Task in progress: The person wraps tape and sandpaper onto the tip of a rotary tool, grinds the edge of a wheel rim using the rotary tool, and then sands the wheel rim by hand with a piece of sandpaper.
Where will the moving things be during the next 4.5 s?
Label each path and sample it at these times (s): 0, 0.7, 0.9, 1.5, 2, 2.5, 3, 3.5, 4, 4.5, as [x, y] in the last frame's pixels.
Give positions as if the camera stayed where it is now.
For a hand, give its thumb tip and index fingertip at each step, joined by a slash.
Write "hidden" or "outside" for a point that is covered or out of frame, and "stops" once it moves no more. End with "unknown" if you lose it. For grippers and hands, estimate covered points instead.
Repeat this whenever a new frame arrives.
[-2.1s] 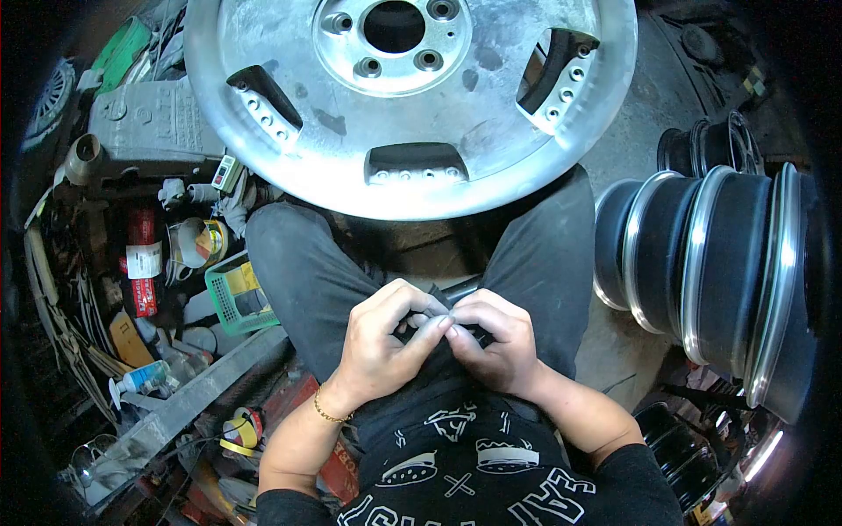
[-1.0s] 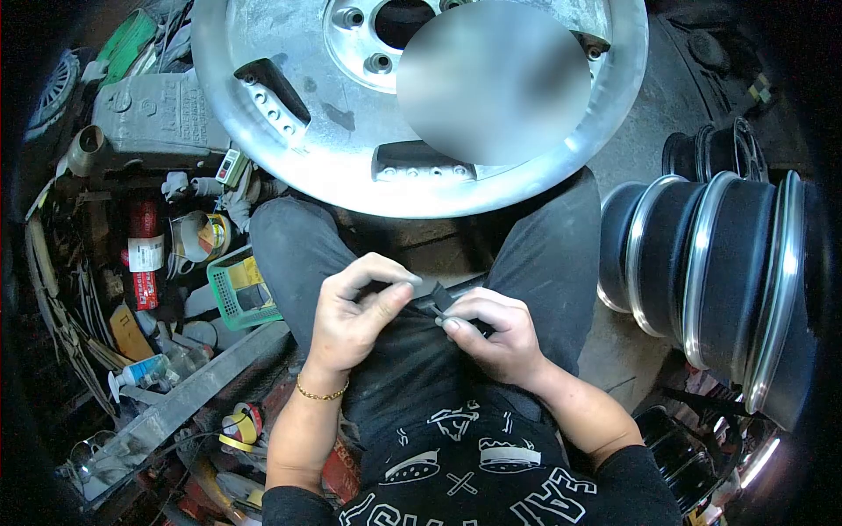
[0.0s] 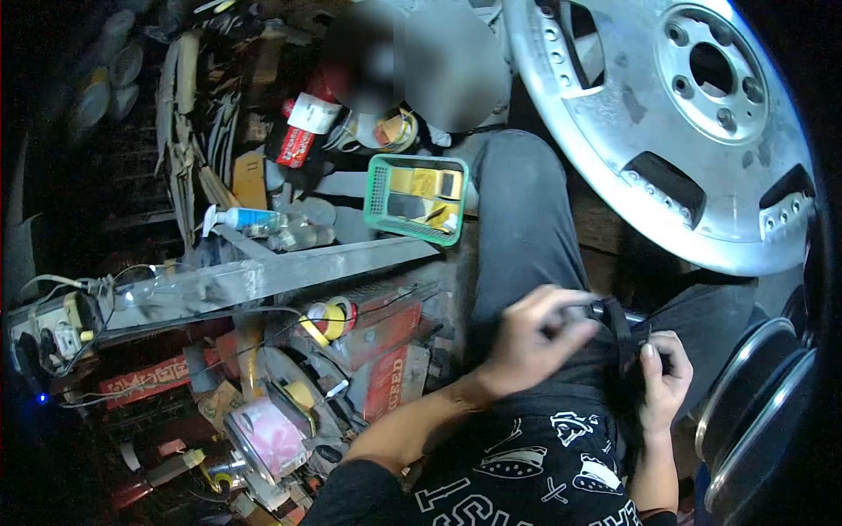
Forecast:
yellow masking tape roll: [313, 330] [304, 333] [268, 348] [626, 347] [596, 341] [603, 343] [600, 341] [603, 337] [612, 304] [646, 310]
black rotary tool: [654, 358] [640, 340] [638, 343] [655, 362] [621, 342] [623, 336] [624, 330] [625, 324] [633, 326] [644, 354]
left hand: [580, 328]/[582, 304] [313, 340]/[310, 343] [283, 342]/[280, 345] [611, 368]/[620, 321] [578, 349]/[590, 335] [581, 350]/[592, 336] [579, 345]/[595, 332] [573, 349]/[585, 338] [606, 319]/[607, 270] [629, 333]/[635, 328]
right hand: [644, 348]/[643, 354] [631, 333]/[634, 336] [633, 339]/[635, 339] [661, 337]/[652, 329] [620, 326]/[619, 318] [617, 325]/[616, 319] [617, 322]/[615, 318] [620, 311]/[617, 312] [637, 326]/[636, 326] [628, 344]/[632, 338]

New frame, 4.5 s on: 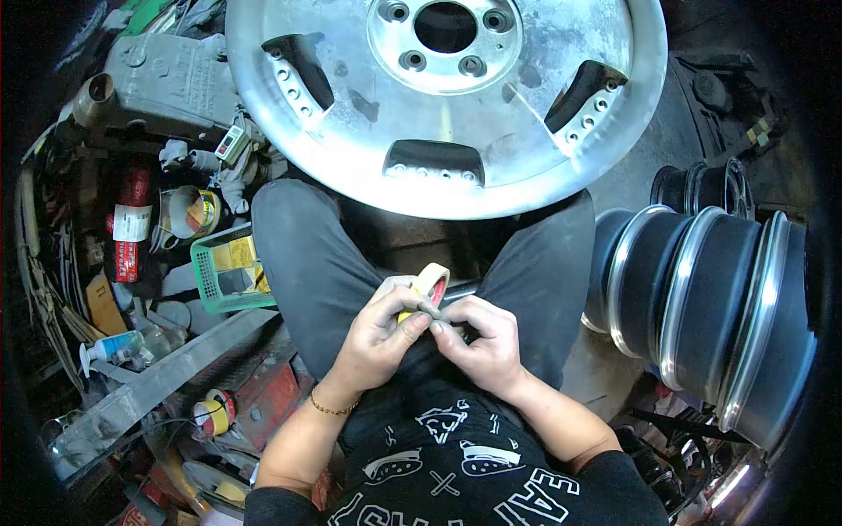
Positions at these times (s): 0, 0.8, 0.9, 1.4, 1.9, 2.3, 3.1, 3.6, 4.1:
yellow masking tape roll: [425, 293] [405, 303] [412, 309] [416, 304] [423, 300] [424, 301] [425, 301] [423, 300] [439, 301]
black rotary tool: [459, 329] [463, 321] [462, 321] [462, 327] [467, 334] [463, 335] [464, 332] [466, 332] [478, 324]
left hand: [428, 320]/[433, 311] [403, 318]/[381, 270] [410, 327]/[386, 277] [432, 324]/[409, 277] [432, 327]/[430, 310] [430, 318]/[427, 308] [428, 321]/[425, 311] [428, 323]/[427, 307] [445, 310]/[439, 296]
right hand: [435, 328]/[438, 321] [447, 316]/[454, 313] [445, 313]/[453, 314] [443, 319]/[452, 320] [440, 328]/[452, 327] [442, 324]/[448, 318] [441, 330]/[442, 314] [439, 330]/[443, 315] [461, 312]/[464, 301]

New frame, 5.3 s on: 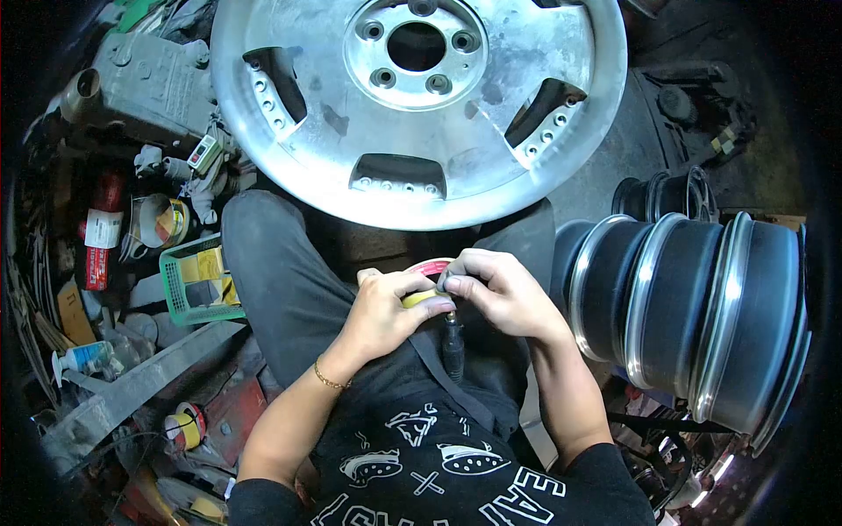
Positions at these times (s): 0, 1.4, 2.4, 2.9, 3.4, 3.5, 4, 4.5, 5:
right hand: [449, 285]/[451, 282] [445, 281]/[448, 279] [445, 287]/[450, 287] [446, 288]/[452, 284] [448, 289]/[458, 286] [447, 290]/[457, 289] [448, 290]/[458, 291] [445, 291]/[448, 290] [434, 293]/[437, 293]

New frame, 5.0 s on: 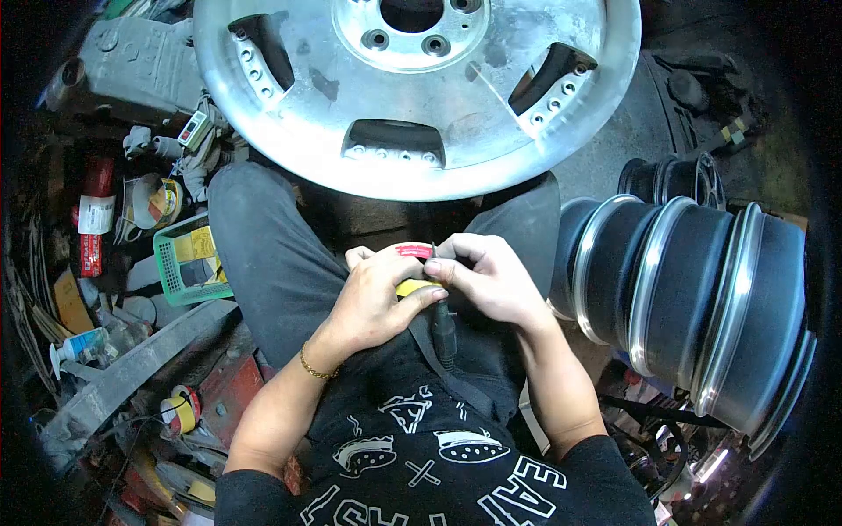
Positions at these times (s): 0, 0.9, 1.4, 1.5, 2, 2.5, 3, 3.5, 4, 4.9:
yellow masking tape roll: [416, 268] [377, 277] [400, 279] [416, 286] [441, 337] [421, 298] [399, 268] [406, 244] [393, 248] [409, 249]
black rotary tool: [442, 327] [422, 311] [429, 358] [435, 371] [407, 398] [438, 328] [472, 244] [460, 252] [451, 322] [470, 262]
left hand: [436, 298]/[425, 277] [396, 297]/[379, 295] [402, 335]/[386, 314] [406, 348]/[397, 323] [367, 418]/[419, 372] [341, 437]/[422, 338] [340, 287]/[398, 286] [416, 258]/[416, 268] [405, 302]/[404, 286] [296, 303]/[384, 242]
right hand: [430, 269]/[434, 269] [415, 318]/[424, 289] [433, 340]/[402, 362] [441, 347]/[406, 381] [432, 406]/[383, 382] [425, 350]/[430, 324] [471, 261]/[487, 232] [460, 266]/[472, 241] [433, 299]/[432, 324] [461, 273]/[485, 261]

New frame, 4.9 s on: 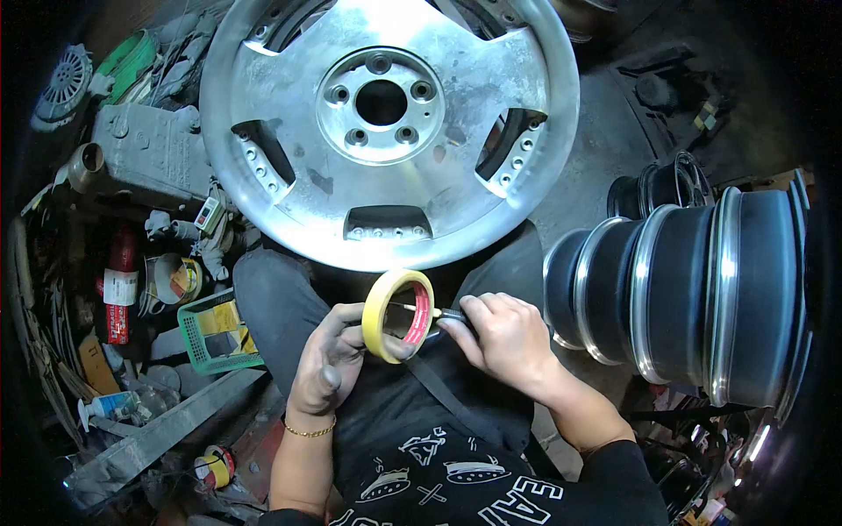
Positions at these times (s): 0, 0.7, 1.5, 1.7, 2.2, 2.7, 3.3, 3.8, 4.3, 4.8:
yellow masking tape roll: [399, 316] [404, 329] [415, 321] [413, 328] [392, 293] [396, 317] [430, 325] [424, 297] [375, 290] [387, 294]
black rotary tool: [455, 317] [448, 298] [467, 389] [461, 384] [445, 330] [449, 293] [457, 396] [464, 299] [446, 312] [443, 368]
left hand: [323, 360]/[382, 312] [416, 297]/[431, 316] [421, 376]/[414, 355] [411, 408]/[421, 361] [389, 347]/[398, 301] [378, 306]/[406, 310] [416, 392]/[427, 357] [389, 415]/[411, 321] [410, 313]/[407, 302] [409, 334]/[401, 320]
right hand: [449, 327]/[468, 315] [445, 305]/[460, 296] [439, 360]/[445, 397] [438, 376]/[451, 396] [438, 339]/[464, 331] [444, 301]/[461, 284] [441, 361]/[442, 404] [441, 298]/[457, 294] [431, 311]/[446, 306] [435, 320]/[424, 370]

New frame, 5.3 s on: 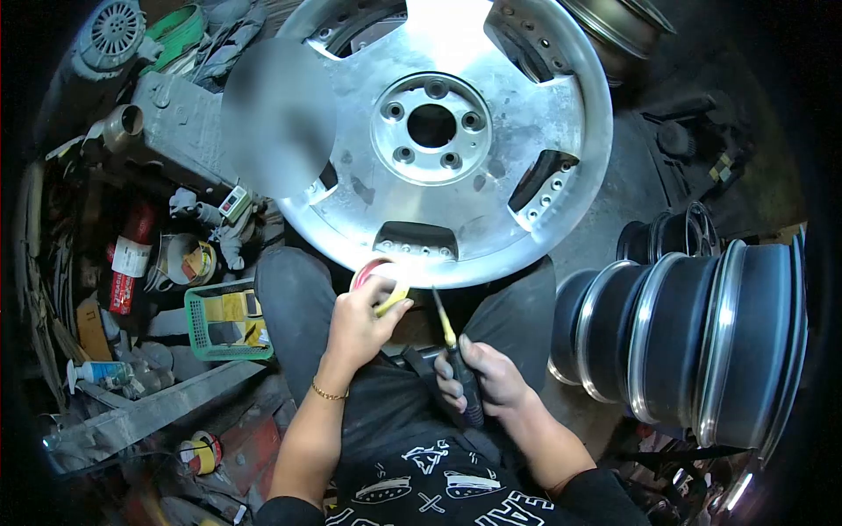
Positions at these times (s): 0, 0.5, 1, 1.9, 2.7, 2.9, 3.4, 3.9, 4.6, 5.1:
yellow masking tape roll: [380, 285] [410, 297] [337, 339] [190, 459] stops
black rotary tool: [462, 376] [447, 345] [454, 368] [412, 372] [373, 406] [390, 433] [383, 417] [433, 359] [413, 305] [402, 330]
thin black power cable: [153, 458] [153, 458] [153, 458] [153, 458] [153, 458] [153, 458] [153, 458] [162, 453] [180, 415] [184, 453]
left hand: [408, 305]/[398, 290] [428, 326]/[426, 318] [338, 342]/[328, 308] [184, 459]/[176, 461] [347, 380]/[354, 381] [356, 420]/[372, 419] [342, 384]/[363, 376] [254, 392]/[254, 394] [350, 379]/[346, 360] [364, 392]/[355, 373]
right hand: [465, 334]/[446, 375] [442, 340]/[439, 349] [458, 334]/[439, 363] [402, 333]/[393, 368] [368, 398]/[367, 408] [397, 402]/[381, 447] [387, 381]/[381, 428] [425, 329]/[412, 342] [451, 275]/[418, 262] [436, 305]/[404, 287]

